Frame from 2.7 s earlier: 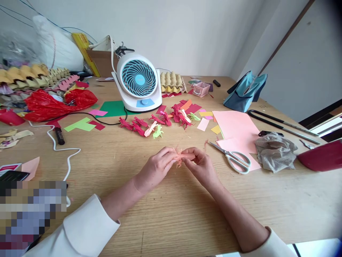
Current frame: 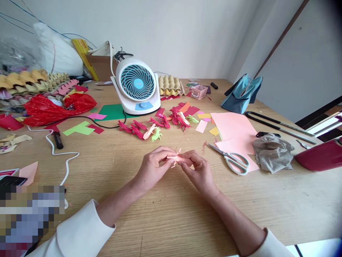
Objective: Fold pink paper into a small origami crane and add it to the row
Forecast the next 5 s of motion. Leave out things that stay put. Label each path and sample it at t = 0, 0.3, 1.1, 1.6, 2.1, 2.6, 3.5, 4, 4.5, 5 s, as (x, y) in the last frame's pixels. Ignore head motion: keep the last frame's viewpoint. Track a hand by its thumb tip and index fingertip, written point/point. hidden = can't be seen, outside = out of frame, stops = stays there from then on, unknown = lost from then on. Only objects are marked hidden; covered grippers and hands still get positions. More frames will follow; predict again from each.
left hand: (174, 159)/(179, 157) (175, 159)/(180, 158) (174, 160)/(176, 160) (173, 160)/(176, 160) (171, 161)/(174, 161) (171, 163)/(175, 162) (170, 162)/(176, 157) (171, 164)/(172, 162) stops
right hand: (180, 162)/(179, 160) (179, 162)/(178, 161) (178, 162)/(179, 161) (176, 162)/(177, 161) (181, 158)/(179, 155) (177, 166)/(174, 164) (178, 168)/(176, 162) (177, 167)/(178, 166) stops

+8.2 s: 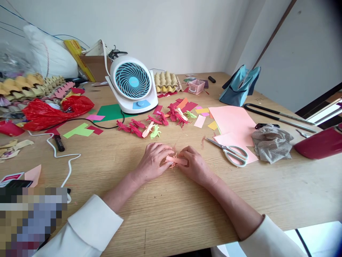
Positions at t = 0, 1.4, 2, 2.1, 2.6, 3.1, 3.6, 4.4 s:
light pink origami figure: (176, 160) (172, 161) (171, 161) stops
left hand: (173, 161)/(175, 154) (165, 162)/(167, 161) (169, 163)/(169, 160) (169, 162)/(169, 162) (168, 163)/(168, 165) (168, 163)/(170, 165) (169, 163)/(170, 165) (166, 161)/(166, 164)
right hand: (178, 163)/(177, 159) (176, 163)/(178, 163) (175, 162)/(174, 161) (174, 163)/(173, 163) (173, 164)/(172, 166) (176, 163)/(173, 164) (176, 163)/(173, 164) (171, 165)/(171, 168)

